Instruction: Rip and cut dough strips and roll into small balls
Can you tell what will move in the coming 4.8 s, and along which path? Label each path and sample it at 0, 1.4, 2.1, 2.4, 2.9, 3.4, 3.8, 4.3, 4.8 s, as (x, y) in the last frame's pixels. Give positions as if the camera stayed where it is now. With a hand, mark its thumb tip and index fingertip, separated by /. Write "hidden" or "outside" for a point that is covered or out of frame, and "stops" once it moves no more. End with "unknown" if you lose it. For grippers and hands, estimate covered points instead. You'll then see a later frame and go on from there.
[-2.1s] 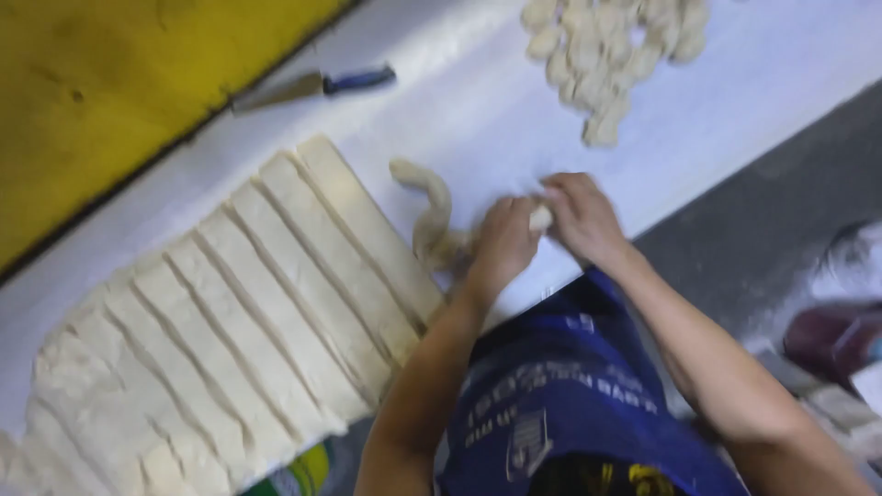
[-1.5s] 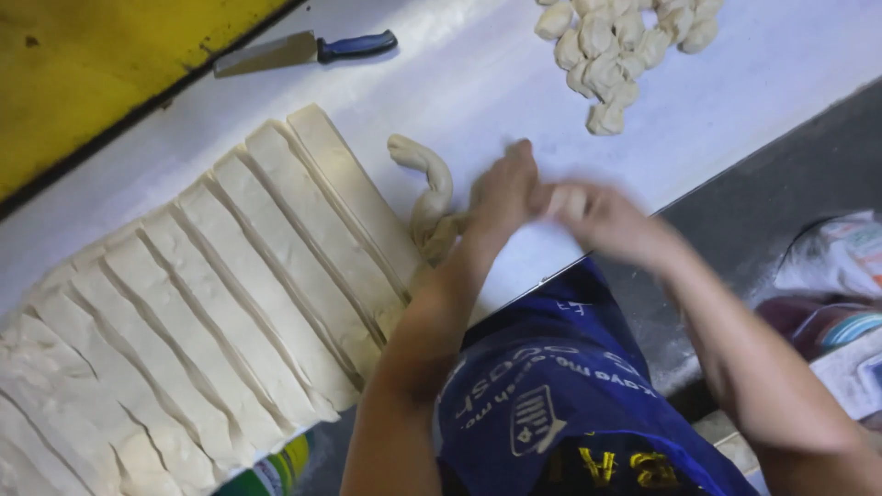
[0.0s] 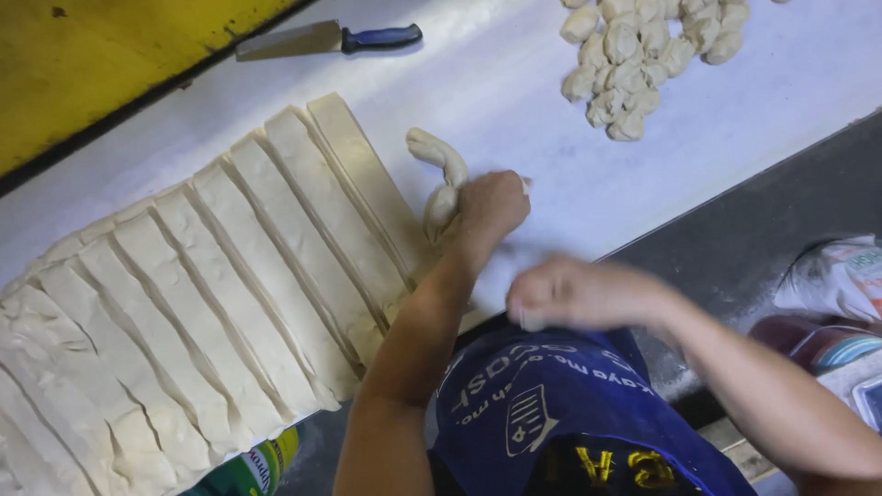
dough rope: (444, 207) (518, 225) (511, 219) (517, 226) (508, 208) (498, 213) (531, 204) (542, 201) (543, 152)
small dough ball: (531, 314) (539, 86) stops
left hand: (529, 189)/(514, 195) (616, 231)/(611, 206) (587, 225)/(579, 206) (621, 238)/(609, 210) (573, 216)/(567, 194) (595, 217)/(580, 211) (534, 252)/(554, 179) (574, 231)/(543, 184) (526, 116)/(506, 75)
right hand: (515, 316)/(509, 316) (616, 192)/(612, 207) (648, 178)/(644, 172) (608, 194)/(606, 210) (682, 157)/(669, 164) (603, 194)/(598, 208) (609, 204)/(636, 156) (571, 216)/(575, 185) (518, 172)/(531, 105)

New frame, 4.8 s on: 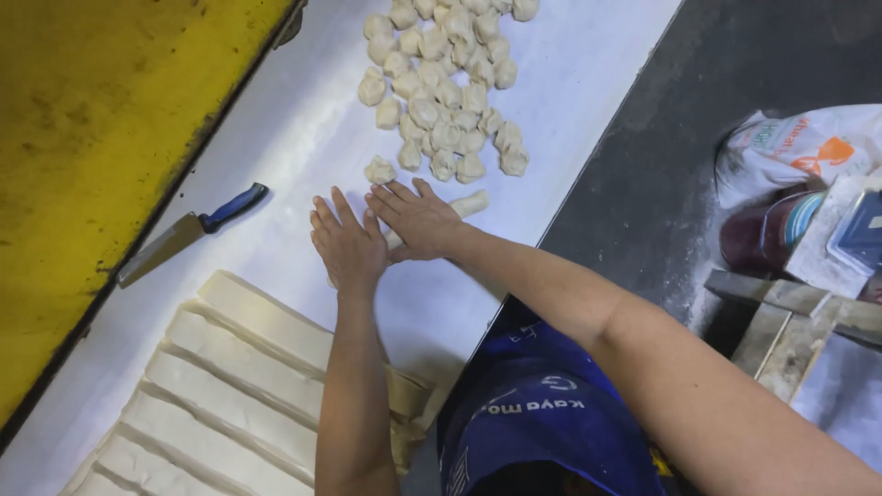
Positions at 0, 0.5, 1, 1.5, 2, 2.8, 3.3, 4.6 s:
dough rope: (402, 231) (426, 281) (411, 289) (403, 283) (405, 290) (387, 291) (376, 301) (402, 295)
left hand: (369, 214)/(334, 192) (459, 284)/(427, 248) (459, 268)/(443, 256) (446, 218)/(439, 232) (433, 286)/(421, 271) (414, 293)/(392, 275) (413, 279)/(402, 277) (418, 282)/(416, 287)
right hand: (391, 259)/(371, 202) (504, 251)/(504, 209) (440, 239)/(443, 247) (471, 370)/(465, 369) (445, 283)/(431, 252) (441, 216)/(441, 195) (389, 264)/(404, 270) (413, 276)/(427, 277)

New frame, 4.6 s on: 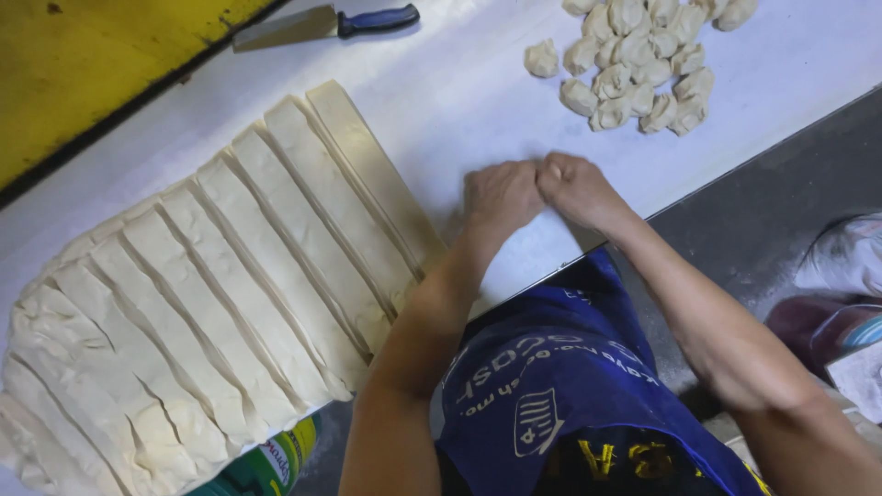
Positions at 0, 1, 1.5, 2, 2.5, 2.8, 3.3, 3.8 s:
dough rope: (517, 190) (522, 192) (500, 174) (530, 178) (560, 182) (603, 105) hidden hidden
oval dough ball: hidden hidden (536, 120) (498, 98) (498, 98) (498, 98) outside hidden
left hand: (546, 183)/(534, 189) (545, 192)/(531, 174) (517, 199)/(495, 147) (535, 193)/(519, 168) (524, 170)/(554, 210) (670, 256)/(623, 274) (537, 7)/outside (341, 251)/(366, 249)
right hand: (537, 177)/(547, 185) (532, 158)/(540, 174) (535, 178)/(535, 125) (527, 155)/(520, 165) (542, 157)/(541, 171) (580, 96)/(600, 98) (540, 27)/outside (379, 176)/(377, 167)

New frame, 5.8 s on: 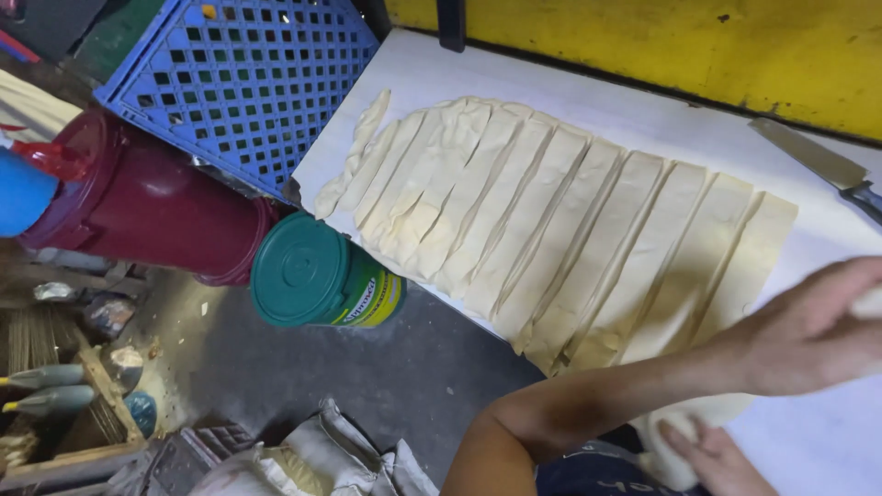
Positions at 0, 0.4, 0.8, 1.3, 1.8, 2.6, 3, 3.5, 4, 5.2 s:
long dough strip: (730, 402) outside outside outside outside (754, 361) (753, 344) (737, 363) (732, 358) (732, 344)
left hand: outside outside/(875, 298) outside outside outside outside outside outside outside outside
right hand: (782, 329)/(769, 306) outside (870, 416)/outside (872, 414)/outside outside (860, 471)/outside outside outside outside outside

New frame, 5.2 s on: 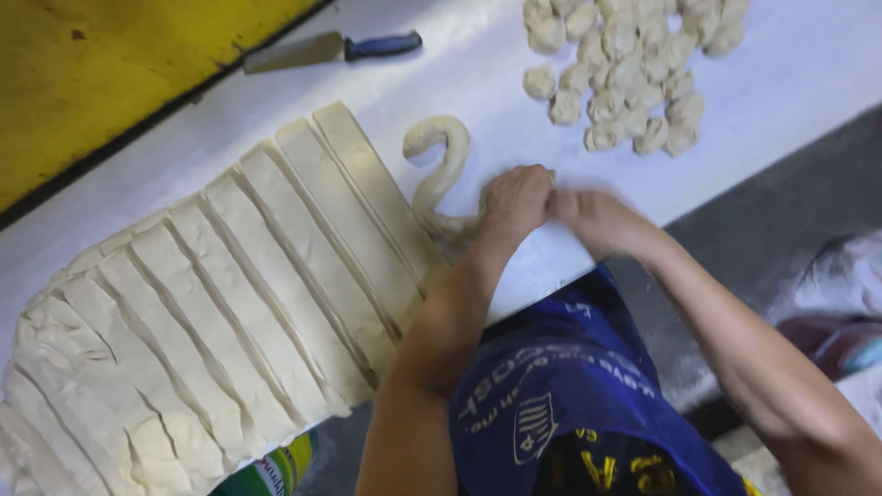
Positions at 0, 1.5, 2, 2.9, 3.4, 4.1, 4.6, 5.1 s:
long dough strip: (430, 214) (420, 205) (441, 167) (490, 186) (494, 188) (472, 177) (482, 158) (495, 183)
left hand: (546, 173)/(538, 188) (503, 196)/(497, 200) (480, 191)/(447, 160) (562, 206)/(559, 181) (580, 177)/(565, 178) (550, 187)/(538, 159) (509, 168)/(529, 129) (451, 198)/(462, 169)
right hand: (549, 214)/(550, 225) (487, 177)/(493, 192) (482, 228)/(487, 176) (582, 194)/(583, 171) (583, 168)/(577, 180) (539, 148)/(540, 166) (551, 143)/(567, 89) (541, 205)/(553, 185)

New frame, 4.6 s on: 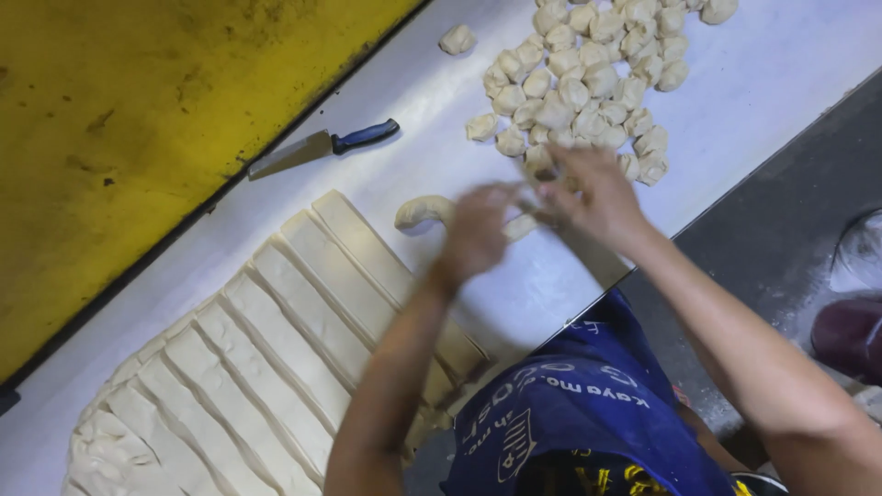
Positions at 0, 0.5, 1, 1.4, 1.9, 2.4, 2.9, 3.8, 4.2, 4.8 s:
long dough strip: (471, 223) (487, 244) (504, 239) (509, 246) (497, 237) (486, 243) (469, 229) (476, 229) (474, 234) (487, 244)
left hand: (498, 228)/(510, 191) (450, 262)/(456, 235) (558, 256)/(553, 234) (575, 235)/(566, 233) (549, 261)/(538, 208) (522, 242)/(510, 213) (532, 207)/(508, 179) (510, 238)/(488, 194) (491, 243)/(483, 230) (508, 272)/(484, 231)
right hand: (529, 206)/(534, 157) (533, 260)/(541, 238) (576, 234)/(570, 218) (570, 209)/(570, 222) (562, 233)/(565, 187) (520, 202)/(522, 212) (522, 222)/(520, 203) (518, 183)/(520, 147) (478, 209)/(486, 221) (509, 235)/(506, 209)

